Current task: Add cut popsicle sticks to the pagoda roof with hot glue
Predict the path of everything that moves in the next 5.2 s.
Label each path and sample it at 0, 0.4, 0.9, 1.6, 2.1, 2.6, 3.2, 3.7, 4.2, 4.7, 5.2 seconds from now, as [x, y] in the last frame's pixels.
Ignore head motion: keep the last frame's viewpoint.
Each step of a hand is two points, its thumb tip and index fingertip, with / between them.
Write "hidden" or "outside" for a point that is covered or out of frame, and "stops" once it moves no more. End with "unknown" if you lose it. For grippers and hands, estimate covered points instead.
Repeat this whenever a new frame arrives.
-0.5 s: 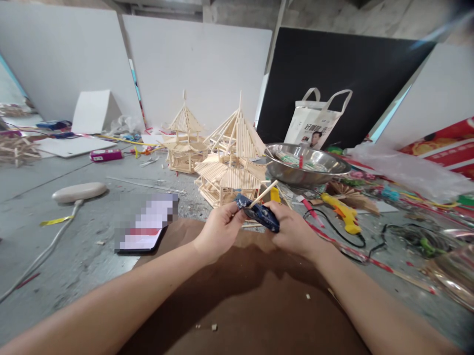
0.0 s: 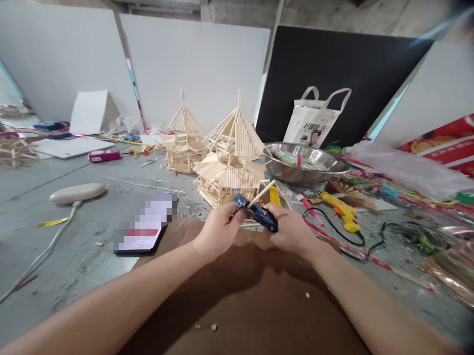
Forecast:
blue ratchet cutter: [258, 212] [258, 212] [258, 213] [259, 214] [259, 211] [259, 211] [258, 211] [259, 212] [283, 197] [283, 215] [300, 211]
wooden stick: [261, 193] [261, 193] [262, 194] [263, 195] [262, 192] [265, 192] [262, 193] [263, 193] [269, 197] [268, 211] [250, 219]
left hand: [246, 210]/[246, 219] [247, 210]/[244, 222] [251, 211]/[250, 222] [252, 213]/[249, 224] [249, 209]/[253, 218] [251, 210]/[254, 220] [250, 209]/[253, 219] [250, 209]/[250, 220] [253, 213]/[256, 225] [253, 221]/[253, 231] [249, 223]/[244, 233]
right hand: [270, 230]/[262, 219] [267, 230]/[263, 222] [268, 229]/[257, 214] [269, 231]/[264, 224] [266, 226]/[259, 217] [267, 226]/[265, 221] [267, 227]/[260, 217] [267, 228]/[262, 219] [286, 208]/[285, 192] [281, 224]/[282, 207] [255, 223]/[252, 220]

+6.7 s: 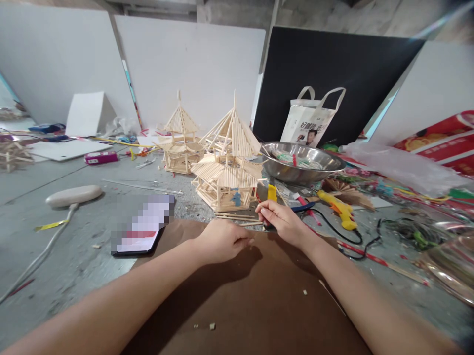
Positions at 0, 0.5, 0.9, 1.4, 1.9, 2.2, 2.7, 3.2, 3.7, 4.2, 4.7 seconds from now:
wooden stick: [261, 205] [266, 204] [270, 184] [233, 152] [231, 149] [228, 146] [228, 145] stops
left hand: [252, 240]/[248, 246] [258, 220]/[259, 217] [260, 194]/[258, 203] [231, 159]/[238, 165] [230, 154]/[238, 160] stops
right hand: [262, 209]/[257, 214] [269, 198]/[265, 199] [277, 190]/[273, 189] [257, 208]/[256, 212] [254, 210]/[253, 215] [254, 210]/[253, 215] [271, 181]/[267, 181] [241, 152]/[231, 142] [235, 153]/[226, 142] stops

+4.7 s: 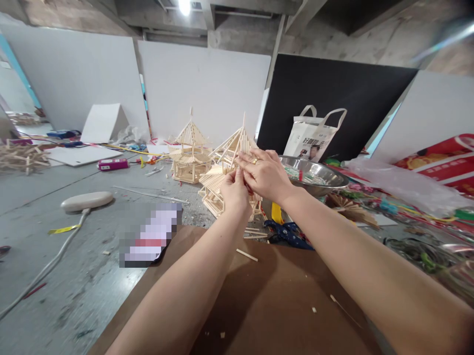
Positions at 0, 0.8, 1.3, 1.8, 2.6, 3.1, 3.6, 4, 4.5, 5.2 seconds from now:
blue ratchet cutter: [285, 233] [285, 233] [285, 233] [285, 233] [285, 233] [285, 233] [288, 231] [306, 197] [300, 193] [307, 203]
wooden stick: [237, 158] [237, 156] [237, 156] [238, 158] [267, 179] [266, 212] [262, 223] [262, 220] [256, 214] [259, 216]
left hand: [241, 168]/[245, 172] [238, 167]/[243, 174] [239, 168]/[243, 172] [241, 166]/[246, 175] [252, 177]/[259, 182] [275, 224]/[268, 231] [260, 222]/[261, 218] [260, 222]/[259, 233] [254, 218]/[256, 227] [255, 221]/[253, 233]
right hand: [244, 170]/[235, 159] [243, 171]/[235, 159] [245, 171]/[235, 159] [243, 171]/[236, 162] [282, 168]/[274, 173] [271, 213]/[270, 216] [306, 241]/[301, 238] [321, 209]/[326, 205] [287, 214]/[284, 207] [291, 227]/[280, 212]

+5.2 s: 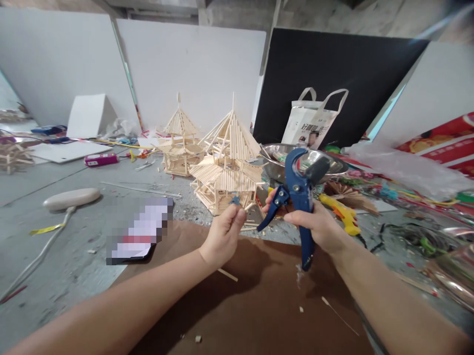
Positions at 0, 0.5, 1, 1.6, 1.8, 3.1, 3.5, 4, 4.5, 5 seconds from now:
blue ratchet cutter: [298, 190] [262, 213] [263, 212] [263, 214] [264, 214] [273, 212] [260, 228] [268, 234] stops
wooden stick: [249, 207] [245, 208] [245, 208] [245, 210] [246, 210] [245, 203] [240, 190] [286, 177] [282, 163] [219, 160]
yellow hot glue gun: [342, 212] [342, 212] [342, 212] [342, 212] [342, 212] [342, 212] [342, 212] [342, 212] [348, 209] [289, 106]
left hand: [244, 213]/[243, 226] [245, 216]/[247, 224] [244, 215]/[249, 221] [245, 216]/[249, 223] [247, 217]/[252, 221] [244, 212]/[247, 215] [241, 201]/[240, 203] [271, 194]/[273, 200] [277, 177]/[278, 190] [222, 168]/[230, 179]
right hand: [283, 218]/[271, 203] [270, 229]/[260, 210] [273, 228]/[265, 211] [273, 230]/[266, 215] [273, 230]/[267, 217] [274, 223]/[270, 211] [264, 240]/[262, 220] unknown

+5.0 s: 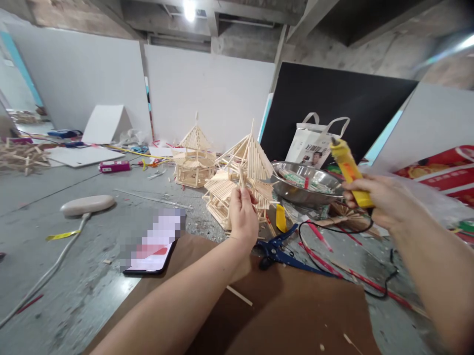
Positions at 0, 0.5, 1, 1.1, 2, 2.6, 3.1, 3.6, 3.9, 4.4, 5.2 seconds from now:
wooden stick: [242, 180] [240, 178] [238, 178] [239, 178] [241, 178] [241, 178] [241, 177] [241, 177] [242, 176] [243, 175] [243, 170]
yellow hot glue gun: [348, 168] [301, 156] [284, 154] [280, 157] [272, 164] [276, 161] [273, 161] [270, 160] [271, 155] [271, 148] [291, 149]
left hand: [245, 189]/[252, 199] [243, 187]/[248, 197] [239, 185]/[245, 193] [241, 185]/[247, 193] [243, 187]/[249, 194] [243, 187]/[249, 194] [243, 187]/[248, 194] [244, 186]/[248, 194] [246, 186]/[249, 194] [247, 186]/[249, 194] [247, 181]/[255, 187]
right hand: [341, 189]/[348, 184] [310, 162]/[308, 165] [286, 176]/[288, 173] [282, 176]/[287, 175] [273, 176]/[282, 176] [276, 174]/[285, 171] [275, 174]/[281, 170] [274, 174]/[280, 170] [274, 168]/[281, 164] [273, 164]/[277, 158] [282, 164]/[288, 158]

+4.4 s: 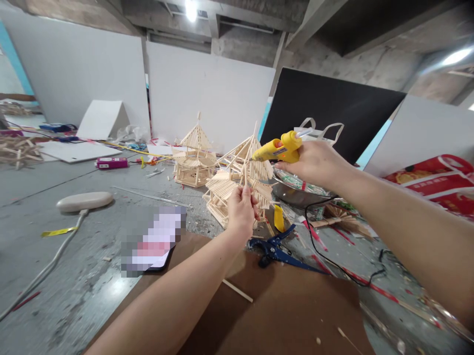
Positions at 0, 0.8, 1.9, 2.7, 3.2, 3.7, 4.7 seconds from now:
wooden stick: [246, 175] [246, 170] [246, 166] stops
yellow hot glue gun: [280, 149] [291, 149] [282, 147] stops
left hand: [250, 185]/[251, 193] [250, 180]/[257, 186] [248, 175]/[254, 182] stops
right hand: [275, 164]/[279, 159] [284, 165]/[290, 160] [278, 161]/[282, 157] [279, 160]/[281, 156] [278, 160]/[278, 154] [277, 161]/[278, 155] [279, 162]/[281, 158]

